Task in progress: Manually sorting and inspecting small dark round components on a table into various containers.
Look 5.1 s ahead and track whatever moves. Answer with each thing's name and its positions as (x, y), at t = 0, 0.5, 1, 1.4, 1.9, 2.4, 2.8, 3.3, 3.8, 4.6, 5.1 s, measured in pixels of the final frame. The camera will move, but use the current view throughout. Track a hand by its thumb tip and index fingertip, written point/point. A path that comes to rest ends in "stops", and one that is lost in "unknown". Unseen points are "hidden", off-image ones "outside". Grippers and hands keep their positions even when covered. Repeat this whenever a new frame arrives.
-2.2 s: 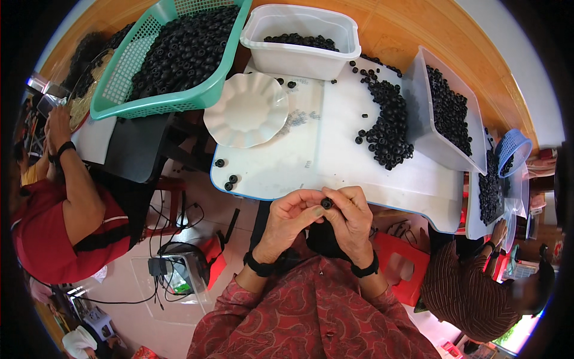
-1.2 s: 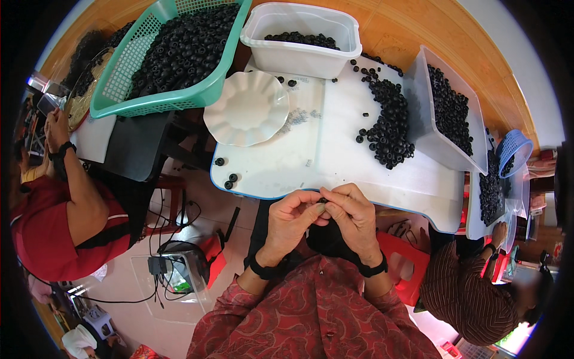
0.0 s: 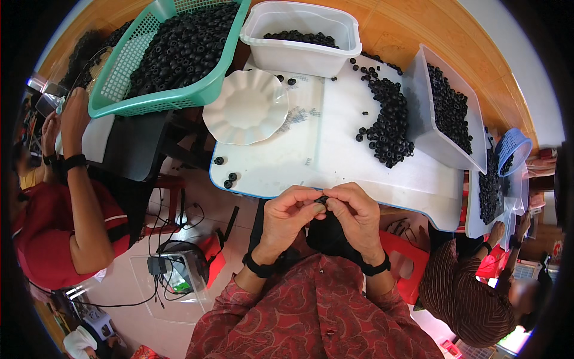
black round bead: (321, 201) (319, 202) (319, 203) (319, 202) (322, 202) (323, 202) (326, 200) (325, 200) (322, 205) (323, 222) (326, 235)
left hand: (318, 207)/(321, 194) (314, 205)/(317, 193) (313, 205)/(317, 195) (313, 205)/(318, 195) (316, 204)/(319, 194) (315, 205)/(318, 194) (316, 204)/(319, 194) (314, 201)/(320, 193) (312, 203)/(321, 196) (318, 220)/(324, 211) (320, 226)/(326, 218)
right hand: (332, 201)/(328, 192) (331, 202)/(326, 193) (329, 203)/(328, 196) (328, 202)/(326, 195) (329, 205)/(327, 192) (329, 208)/(328, 193) (321, 212)/(327, 187) (328, 208)/(327, 191) (334, 211)/(337, 202) (325, 241)/(332, 239) (330, 248)/(338, 247)

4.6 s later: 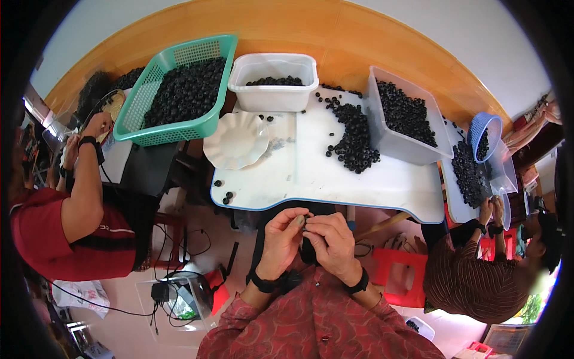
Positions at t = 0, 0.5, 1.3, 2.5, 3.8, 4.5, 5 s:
black round bead: (306, 220) (309, 228) (306, 226) (320, 229) (318, 206) (324, 202) (322, 202)
left hand: (301, 218)/(305, 211) (303, 224)/(307, 216) (300, 225)/(304, 217) (316, 225)/(321, 218) (310, 204)/(318, 199) (316, 200)/(324, 195) (313, 200)/(321, 195)
right hand: (308, 232)/(312, 226) (313, 237)/(318, 232) (308, 239)/(312, 235) (322, 235)/(324, 231) (330, 209)/(331, 203) (336, 204)/(335, 196) (331, 203)/(331, 198)

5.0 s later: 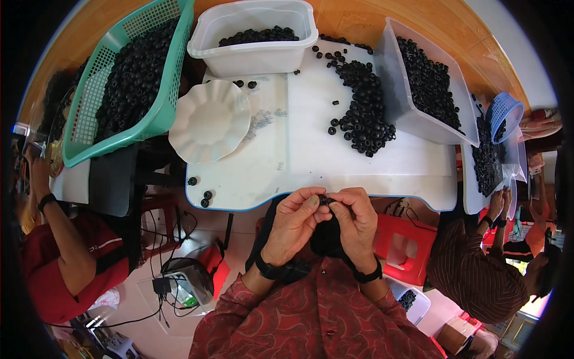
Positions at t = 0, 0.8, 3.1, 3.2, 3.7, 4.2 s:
right hand: (334, 203)/(334, 196) (332, 202)/(333, 197) (323, 210)/(329, 203) (323, 211)/(328, 203) (320, 218)/(315, 195) (318, 215)/(316, 199)

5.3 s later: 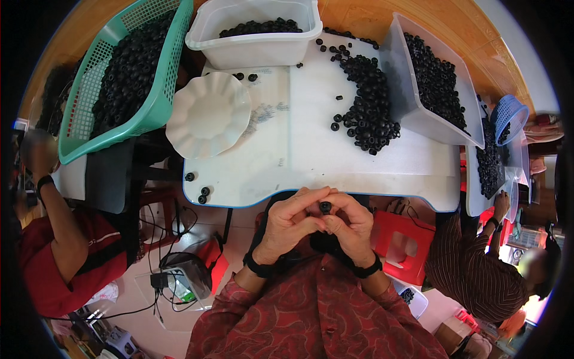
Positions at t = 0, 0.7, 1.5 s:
left hand: (325, 220)/(327, 189) (319, 209)/(324, 188) (321, 217)/(324, 188)

